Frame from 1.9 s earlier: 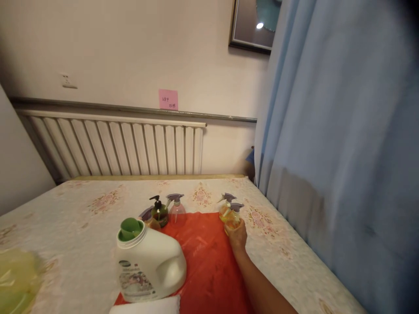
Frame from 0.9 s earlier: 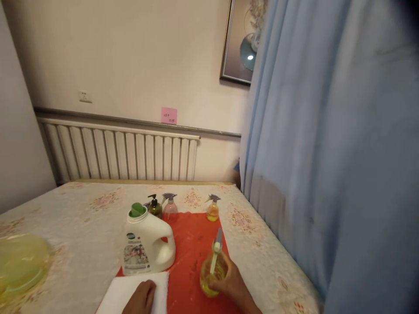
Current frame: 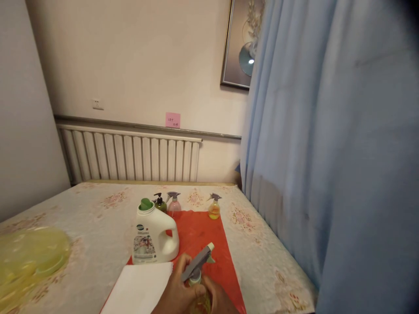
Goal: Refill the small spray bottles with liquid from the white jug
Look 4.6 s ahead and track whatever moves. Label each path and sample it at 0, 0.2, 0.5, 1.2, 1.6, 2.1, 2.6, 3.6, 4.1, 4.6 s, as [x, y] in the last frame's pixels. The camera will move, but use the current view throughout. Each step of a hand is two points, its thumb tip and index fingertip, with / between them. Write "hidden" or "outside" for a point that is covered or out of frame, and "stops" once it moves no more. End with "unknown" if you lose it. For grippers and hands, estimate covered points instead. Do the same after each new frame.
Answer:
ribbed clear yellow spray bottle: [198, 301] [198, 301] [198, 301] [197, 302] [196, 304] [195, 306] [200, 308] [209, 267] [181, 212] [166, 204]
grey trigger spray head with tube: [199, 263] [200, 262] [194, 265] [192, 265] [189, 267] [190, 262] [183, 239] [157, 253] [163, 250] [168, 249]
left hand: [203, 288]/[198, 269] [200, 282]/[204, 260] [203, 293]/[198, 273] [198, 293]/[198, 277] [199, 292]/[194, 279] [196, 285]/[196, 274] [190, 256]/[192, 243] [159, 260]/[164, 251] unknown
right hand: outside/[187, 274] outside/[188, 276] outside/[187, 280] [184, 313]/[186, 282] [185, 310]/[186, 283] outside/[191, 284] outside/[194, 290] [207, 283]/[204, 248] [181, 222]/[179, 205] [171, 212]/[165, 195]

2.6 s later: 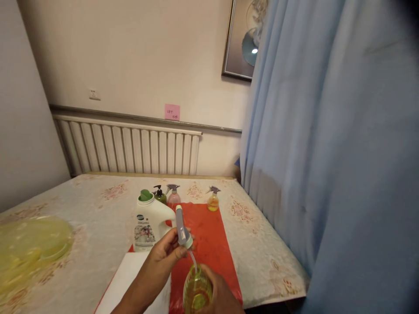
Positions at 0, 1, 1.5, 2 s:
ribbed clear yellow spray bottle: [198, 291] [207, 255] [180, 203] [165, 195]
grey trigger spray head with tube: [182, 229] [157, 241] [163, 239] [168, 238]
left hand: [189, 244]/[190, 232] [159, 247]/[164, 240] unknown
right hand: outside/[193, 275] [205, 269]/[202, 238] [180, 213]/[178, 196] [171, 203]/[164, 187]

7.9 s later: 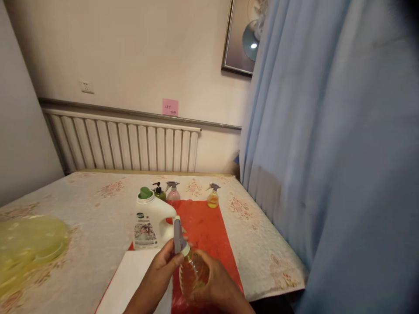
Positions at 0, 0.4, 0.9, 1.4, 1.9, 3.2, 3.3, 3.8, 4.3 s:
ribbed clear yellow spray bottle: [194, 274] [193, 276] [193, 278] [194, 280] [194, 281] [193, 287] stops
grey trigger spray head with tube: [179, 237] [182, 239] [182, 241] [182, 240] [186, 239] [191, 252] [190, 252] [182, 253] [183, 252]
left hand: [185, 250]/[187, 233] [186, 253]/[190, 238] [185, 256]/[188, 236] [186, 251]/[187, 234] [189, 250]/[190, 234] [196, 253]/[191, 246] [198, 255]/[193, 248] [194, 261]/[192, 243] [191, 260]/[193, 252]

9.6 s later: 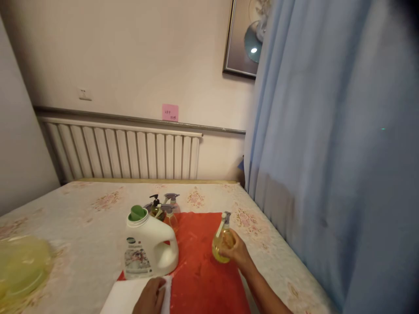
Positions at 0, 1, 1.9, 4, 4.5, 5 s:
smooth clear yellow spray bottle: [223, 246] hidden outside [157, 211] stops
grey trigger spray head with tube: [225, 221] outside [155, 274] hidden hidden hidden
left hand: [169, 281]/[172, 281] outside/[205, 303] [157, 274]/[161, 259] unknown

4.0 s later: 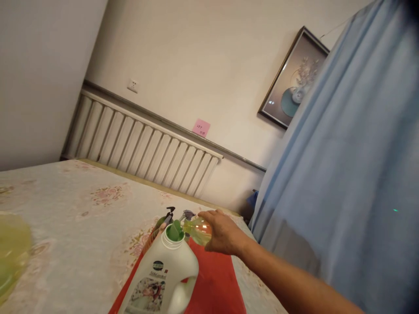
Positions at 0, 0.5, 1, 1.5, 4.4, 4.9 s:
smooth clear yellow spray bottle: [200, 231] [199, 229] [198, 229] [199, 227] [232, 302] outside
right hand: [208, 246]/[197, 220] [209, 242]/[196, 216] [210, 239]/[195, 215] [211, 236]/[196, 213] outside/[227, 278] outside

